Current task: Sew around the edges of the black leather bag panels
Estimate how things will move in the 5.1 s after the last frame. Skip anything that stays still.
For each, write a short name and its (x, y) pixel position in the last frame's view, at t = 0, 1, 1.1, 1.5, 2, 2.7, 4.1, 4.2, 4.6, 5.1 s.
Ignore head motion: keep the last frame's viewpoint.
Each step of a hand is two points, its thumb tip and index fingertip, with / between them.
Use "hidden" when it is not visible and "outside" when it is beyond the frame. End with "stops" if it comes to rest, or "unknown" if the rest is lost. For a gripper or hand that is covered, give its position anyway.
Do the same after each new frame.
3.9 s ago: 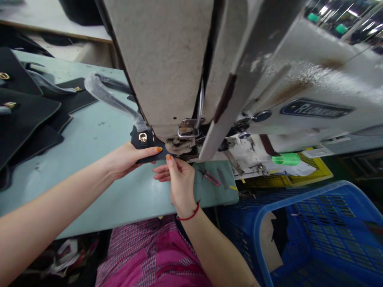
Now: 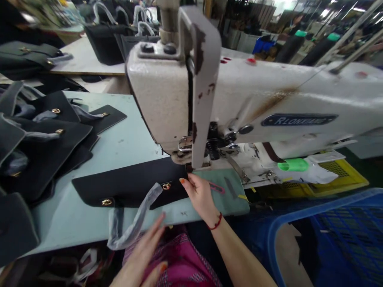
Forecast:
black leather bag panel with plastic-wrapped handle: (132, 183) (116, 191) (117, 190) (121, 180) (126, 180) (122, 180) (118, 177) (117, 177) (128, 179) (145, 166)
left hand: (154, 249)/(161, 221) (155, 196)/(164, 184) (155, 196)/(165, 184) (157, 185)/(162, 175) (161, 178)/(160, 168) (160, 174)/(160, 170) (160, 169)/(159, 169) (161, 167)/(158, 168) unknown
right hand: (183, 179)/(182, 186) (181, 180)/(186, 192) (181, 179)/(186, 191) (180, 171)/(190, 184) (181, 188)/(177, 192) (180, 188)/(179, 199) (182, 183)/(182, 203) (182, 181)/(182, 201) (181, 171)/(181, 190) (179, 163)/(177, 181)

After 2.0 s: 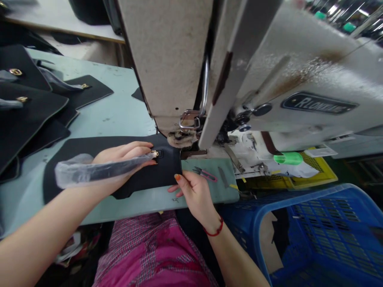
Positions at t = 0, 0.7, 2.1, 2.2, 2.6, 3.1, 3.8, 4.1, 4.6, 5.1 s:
black leather bag panel with plastic-wrapped handle: (111, 163) (106, 163) (101, 159) (100, 158) (114, 161) (135, 148) (131, 154) (132, 152) (129, 151) (130, 161)
left hand: (153, 163)/(151, 152) (152, 159)/(152, 155) (152, 153)/(150, 153) (153, 151)/(150, 153) unknown
right hand: (175, 175)/(170, 179) (174, 174)/(172, 186) (176, 170)/(174, 190) (177, 168)/(174, 188) (175, 157)/(174, 177) (174, 149)/(171, 167) (176, 158)/(175, 171) (178, 181)/(177, 191) (176, 187)/(175, 196) (178, 186)/(175, 194)

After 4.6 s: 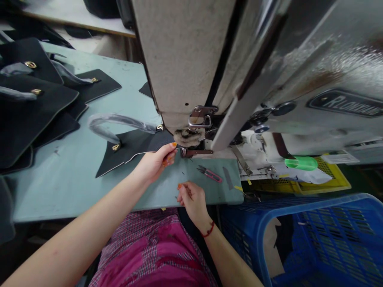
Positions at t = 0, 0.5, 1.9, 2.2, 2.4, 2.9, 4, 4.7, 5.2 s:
black leather bag panel with plastic-wrapped handle: (135, 147) (135, 157) (144, 193) (170, 203) (177, 202) (174, 197) (174, 211) (172, 190) (171, 180)
left hand: (178, 146)/(168, 157) (177, 146)/(173, 157) (173, 128)/(172, 121) unknown
right hand: (180, 185)/(178, 194) (181, 184)/(178, 192) (172, 154)/(177, 172) (177, 156)/(186, 170) (178, 159)/(186, 171) (180, 196)/(180, 203) (181, 194)/(182, 205) (178, 168)/(179, 179) (178, 156)/(179, 169)

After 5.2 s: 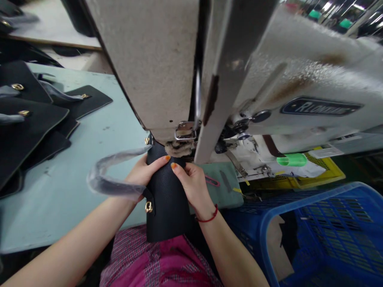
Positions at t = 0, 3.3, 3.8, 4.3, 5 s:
black leather bag panel with plastic-wrapped handle: (168, 190) hidden hidden (155, 171) (163, 171)
right hand: (173, 166)/(175, 178) (179, 177)/(171, 183) (177, 180)/(170, 183) (173, 162)/(174, 178) (171, 167)/(176, 180)

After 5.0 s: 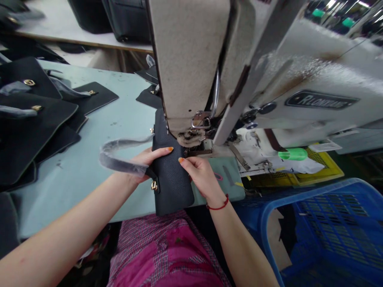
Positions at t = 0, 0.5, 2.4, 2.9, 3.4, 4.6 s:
black leather bag panel with plastic-wrapped handle: (171, 163) (171, 164) (176, 160) (175, 161) (172, 156) (163, 160)
right hand: (179, 159)/(183, 172) (180, 160)/(184, 174) (195, 153)/(203, 163) (195, 152)/(203, 163) (192, 154)/(196, 165) (184, 173)/(175, 173)

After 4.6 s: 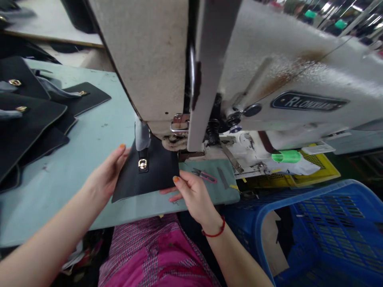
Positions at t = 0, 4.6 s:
black leather bag panel with plastic-wrapped handle: (153, 163) (137, 177)
left hand: (131, 148)/(146, 151) (174, 196)/(168, 185)
right hand: (173, 177)/(164, 176) (187, 169)/(180, 175)

